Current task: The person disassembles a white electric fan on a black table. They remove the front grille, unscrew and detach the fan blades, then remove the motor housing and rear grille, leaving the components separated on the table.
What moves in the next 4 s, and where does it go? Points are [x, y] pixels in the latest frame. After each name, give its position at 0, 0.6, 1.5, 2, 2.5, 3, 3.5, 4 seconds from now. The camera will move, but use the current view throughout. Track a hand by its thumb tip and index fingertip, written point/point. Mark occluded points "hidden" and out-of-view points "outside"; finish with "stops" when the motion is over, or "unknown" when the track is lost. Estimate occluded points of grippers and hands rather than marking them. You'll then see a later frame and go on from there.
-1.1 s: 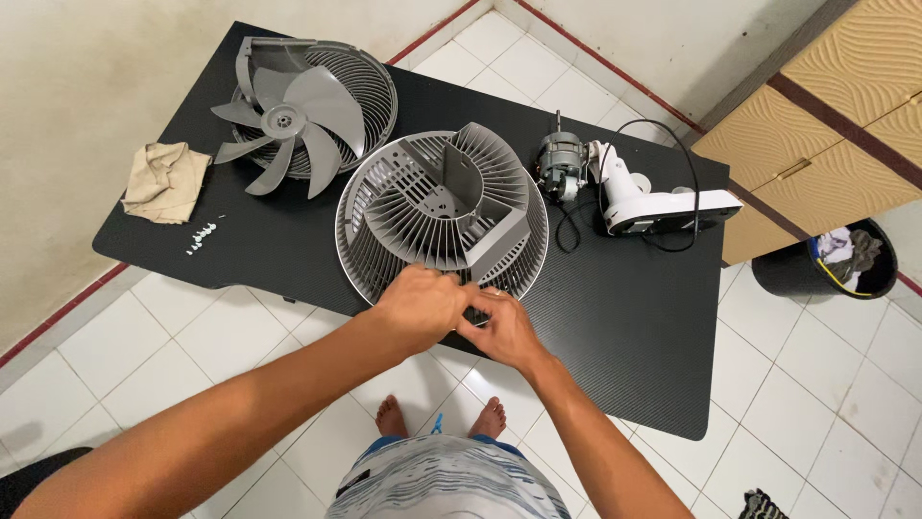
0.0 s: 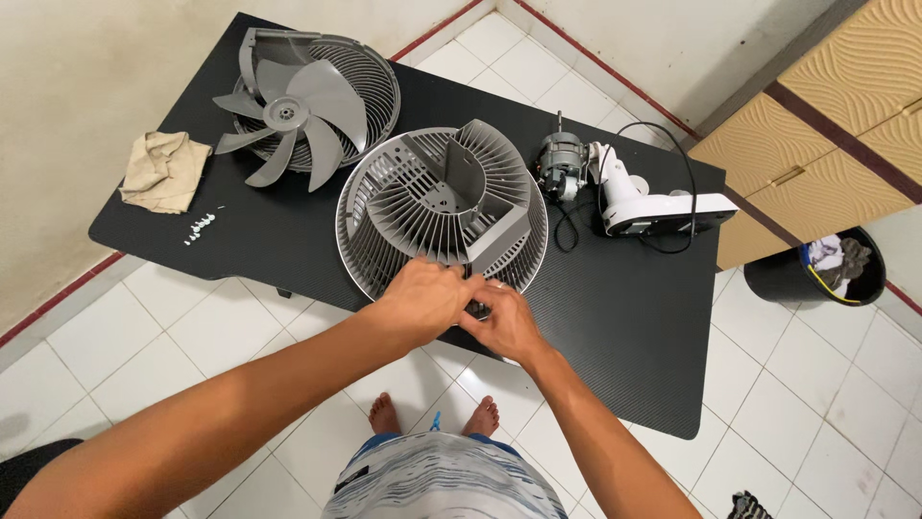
right hand: [458, 316]/[460, 298] [454, 316]/[455, 297] [451, 314]/[451, 295] [451, 314]/[453, 288] [449, 316]/[457, 291] [456, 310]/[461, 265] [449, 316]/[459, 256] [458, 312]/[460, 249]

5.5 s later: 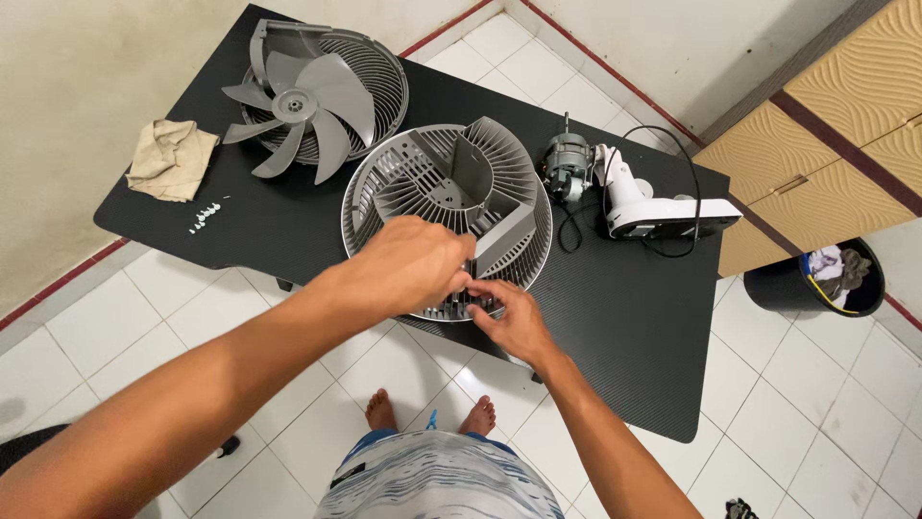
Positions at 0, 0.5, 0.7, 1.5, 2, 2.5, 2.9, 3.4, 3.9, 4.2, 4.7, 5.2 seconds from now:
dark-handled screwdriver with red collar: [465, 271] [432, 258] [372, 241] [218, 245] [187, 233] [199, 244] [211, 230] [184, 153] [354, 151] [432, 197] [409, 223] [331, 273]
small silver screw: hidden [454, 295] [435, 288] hidden hidden hidden hidden hidden [233, 220] stops
left hand: [466, 283]/[457, 259] [434, 257]/[425, 230] [353, 216]/[339, 200] [239, 245]/[243, 247] [206, 230]/[208, 234] [211, 239]/[212, 245] [221, 223]/[218, 235] [165, 125]/[189, 133] [344, 95]/[373, 100] [424, 167]/[450, 162] [437, 226]/[417, 191] [447, 210]/[412, 177]
right hand: [470, 310]/[469, 283] [456, 305]/[457, 295] [443, 291]/[437, 279] [244, 250]/[250, 246] [230, 209]/[234, 203] [239, 217]/[243, 213] [241, 218]/[244, 211] [234, 158]/[228, 164] [368, 189]/[366, 187] [434, 243]/[436, 232] [526, 252]/[494, 178] [503, 264]/[496, 202]

